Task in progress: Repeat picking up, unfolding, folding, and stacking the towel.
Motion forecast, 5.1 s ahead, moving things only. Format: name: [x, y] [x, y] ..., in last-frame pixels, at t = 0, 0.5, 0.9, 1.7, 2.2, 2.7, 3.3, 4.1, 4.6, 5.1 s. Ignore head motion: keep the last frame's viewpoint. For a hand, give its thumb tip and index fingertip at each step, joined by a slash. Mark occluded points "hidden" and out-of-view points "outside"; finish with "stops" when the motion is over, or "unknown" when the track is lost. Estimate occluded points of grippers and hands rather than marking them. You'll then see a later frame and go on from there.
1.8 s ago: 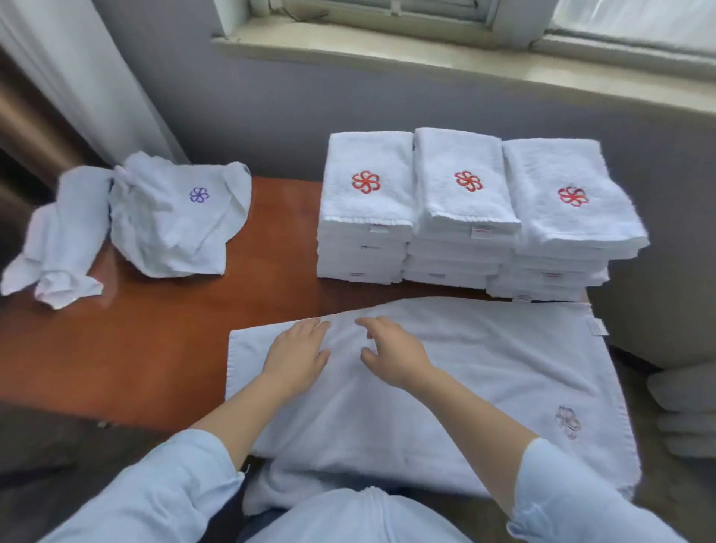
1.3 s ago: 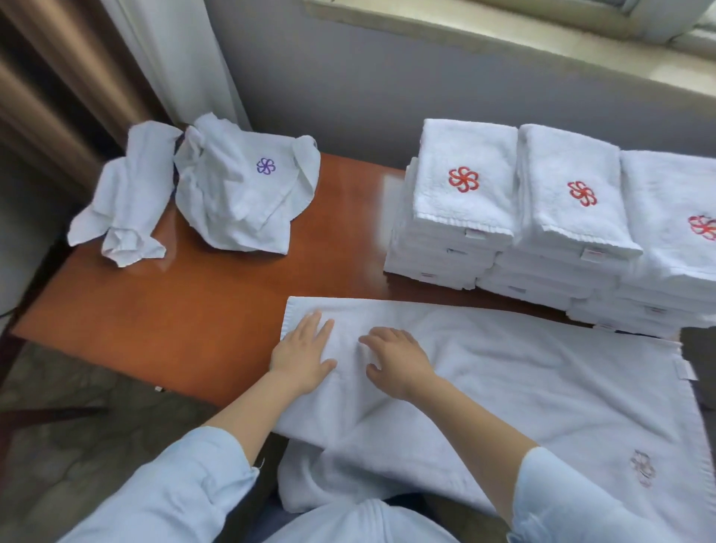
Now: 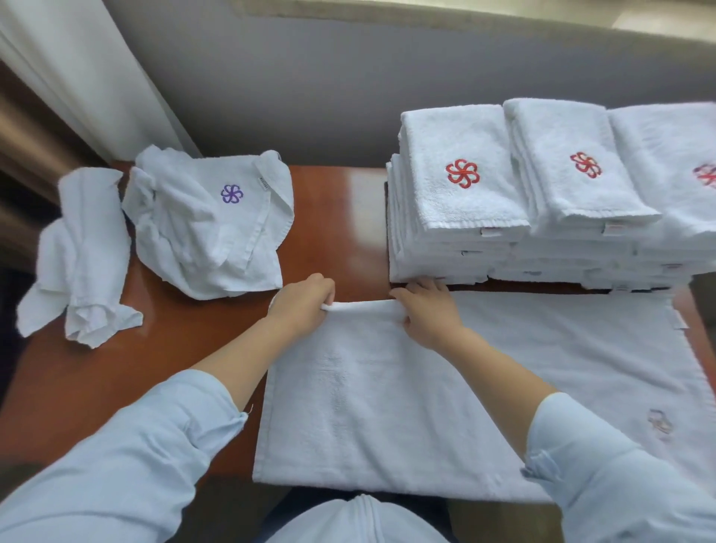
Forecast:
white towel with red flower: [470, 394] [471, 396] [460, 386] [463, 409] [460, 419] [450, 413] [458, 411] [446, 417] [443, 420] [455, 396]
left hand: [315, 303]/[325, 304] [289, 286]/[302, 287] [303, 248]/[305, 250] [291, 342]/[294, 332] [345, 359]/[339, 342] [520, 366]/[500, 339] [515, 358]/[494, 336] [514, 394]/[521, 390] [533, 421]/[541, 396] [545, 396]/[550, 352]
right hand: [412, 313]/[394, 291] [463, 292]/[459, 292] [475, 273]/[472, 273] [443, 363]/[440, 362] [484, 373]/[457, 361] [603, 360]/[579, 337] [599, 338]/[576, 317] [715, 433]/[707, 424] [671, 480]/[654, 446] [613, 425]/[607, 383]

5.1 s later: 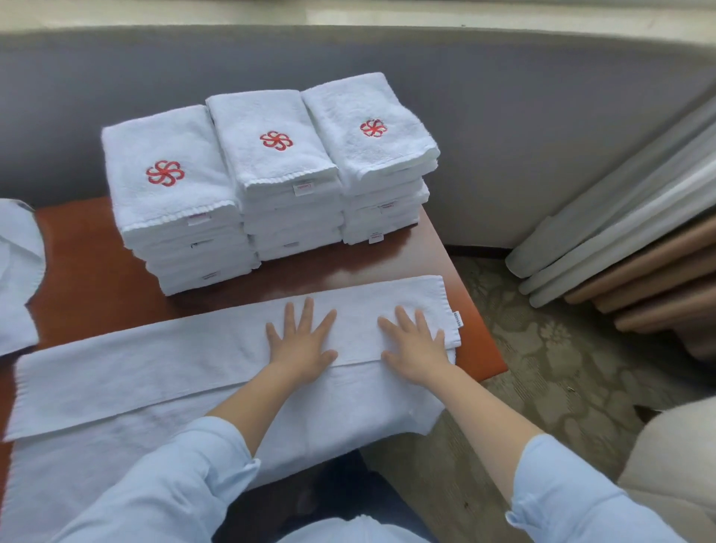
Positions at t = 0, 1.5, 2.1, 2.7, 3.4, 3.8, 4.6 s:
white towel with red flower: [246, 381] [265, 381] [297, 377] [302, 368] [273, 322] [257, 321] [298, 329]
left hand: [333, 349]/[330, 309] [378, 418]/[383, 382] [385, 420]/[385, 401] [374, 379]/[370, 385] [340, 274]/[334, 286] [339, 273]/[330, 272] [273, 394]/[245, 374]
right hand: [386, 350]/[380, 317] [462, 399]/[452, 363] [488, 374]/[465, 368] [465, 333]/[467, 333] [436, 251]/[434, 254] [422, 271]/[409, 261] [335, 341]/[307, 324]

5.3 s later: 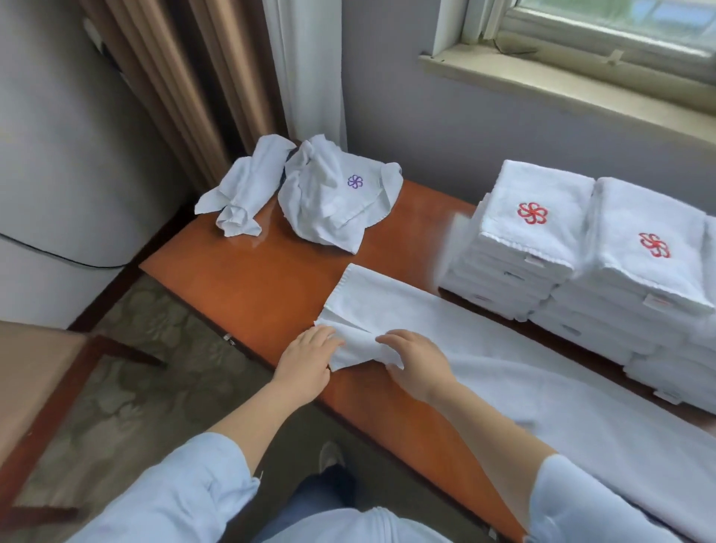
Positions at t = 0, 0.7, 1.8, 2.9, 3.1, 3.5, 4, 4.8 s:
white towel with red flower: [503, 386] [484, 362] [490, 363] [576, 404] [594, 417] [584, 413] [569, 410] [570, 417]
left hand: [325, 359]/[343, 332] [330, 293]/[325, 301] [350, 293]/[337, 283] [512, 308]/[507, 336] [524, 322]/[532, 327] [494, 347]/[509, 336] [506, 395]/[510, 350] [570, 436]/[570, 388]
right hand: [393, 360]/[376, 337] [379, 300]/[378, 301] [371, 336]/[396, 304] [503, 310]/[471, 319] [527, 367]/[514, 354] [555, 391]/[545, 384] [552, 390]/[560, 389] [612, 444]/[608, 422]

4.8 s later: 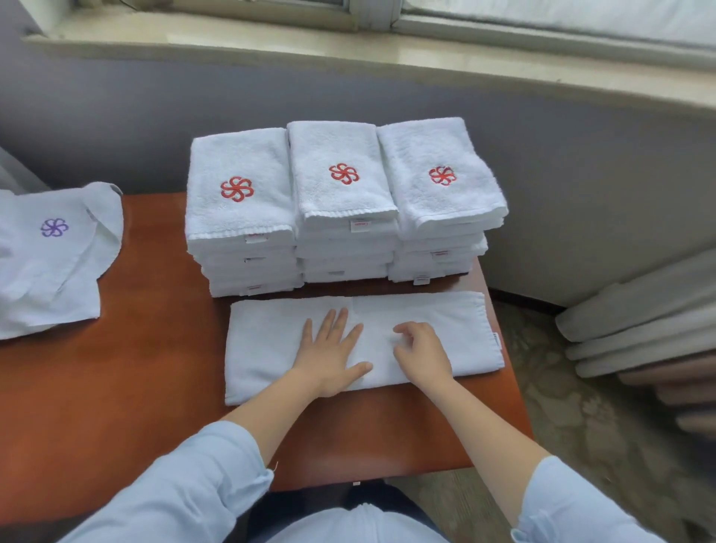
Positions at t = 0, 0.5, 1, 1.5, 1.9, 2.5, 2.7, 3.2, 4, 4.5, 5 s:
white towel with red flower: [367, 345] [352, 348] [356, 347] [330, 348] [289, 347] [291, 348] [288, 347] [295, 359] [363, 385] [362, 387] [338, 376]
left hand: [370, 363]/[359, 320] [422, 367]/[436, 328] [432, 363]/[439, 330] [400, 286]/[394, 299] [252, 311]/[254, 316] [230, 330]/[228, 319] [232, 331]/[239, 283] [244, 385]/[263, 319] [331, 411]/[332, 362] [326, 388]/[335, 365] [302, 389]/[308, 338]
right hand: [400, 346]/[394, 329] [467, 354]/[488, 324] [468, 338]/[480, 325] [414, 303]/[388, 293] [313, 312]/[300, 296] [269, 352]/[295, 307] [259, 362]/[292, 307] [277, 400]/[289, 317] [393, 382]/[396, 342] [394, 399]/[397, 351] [386, 386]/[372, 326]

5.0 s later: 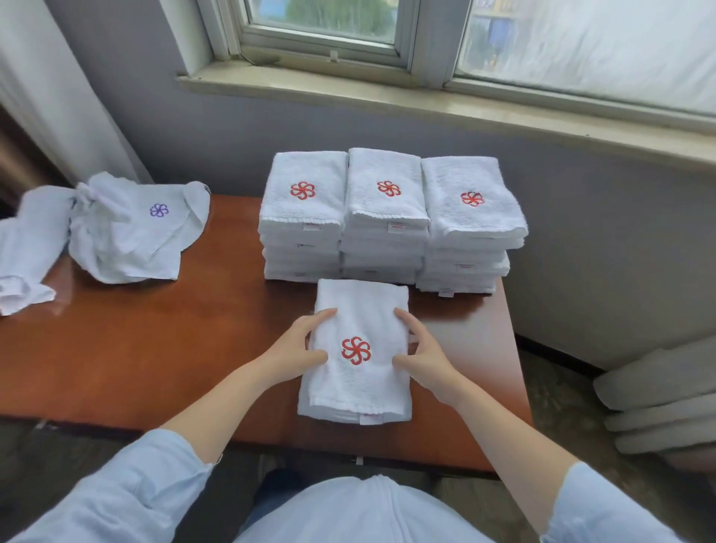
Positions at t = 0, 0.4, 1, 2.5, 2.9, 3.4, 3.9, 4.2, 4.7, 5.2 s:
white towel with red flower: [357, 350] [299, 290] [286, 152] [305, 172] stops
white towel with purple flower: [138, 227] [138, 227] [138, 227] [138, 227] [138, 227] [138, 227] [132, 224] [133, 228] [82, 217] [67, 254]
left hand: [325, 353]/[337, 311] [266, 294]/[273, 249] [244, 153]/[252, 112] [243, 207]/[231, 173] [132, 251]/[109, 218] [92, 241]/[83, 209] [127, 235]/[134, 233] [122, 223]/[129, 225] [52, 153]/[58, 142] [64, 172]/[71, 187]
right hand: [397, 363]/[393, 311] [345, 302]/[341, 246] [326, 157]/[327, 117] [274, 206]/[262, 172] [176, 236]/[157, 201] [144, 233]/[134, 206] [164, 244]/[149, 225] [161, 226]/[154, 230] [84, 143]/[58, 140] [62, 115]/[43, 141]

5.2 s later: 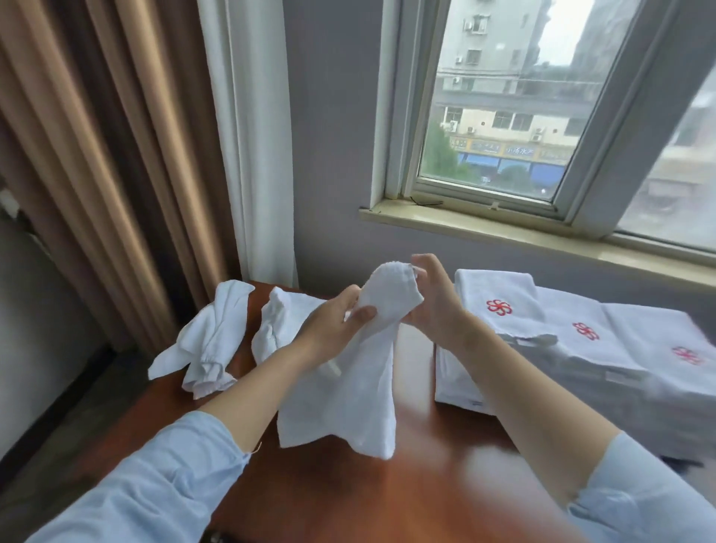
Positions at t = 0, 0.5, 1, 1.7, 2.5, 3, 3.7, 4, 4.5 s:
white towel with purple flower: [347, 369] outside outside outside outside outside outside outside [520, 515]
left hand: [377, 302]/[363, 311] [576, 449]/[550, 451] [666, 497]/[674, 488] [615, 481]/[633, 493] [538, 475]/[549, 469] outside/[457, 528] [422, 474]/[422, 478] [402, 436]/[382, 418] [381, 388]/[359, 367]
right hand: [405, 263]/[383, 280] [607, 453]/[622, 448] outside [698, 542]/[681, 513] [600, 501]/[575, 471] [510, 533]/[484, 513] [516, 497]/[503, 491] [558, 437]/[563, 441] [503, 421]/[493, 404]

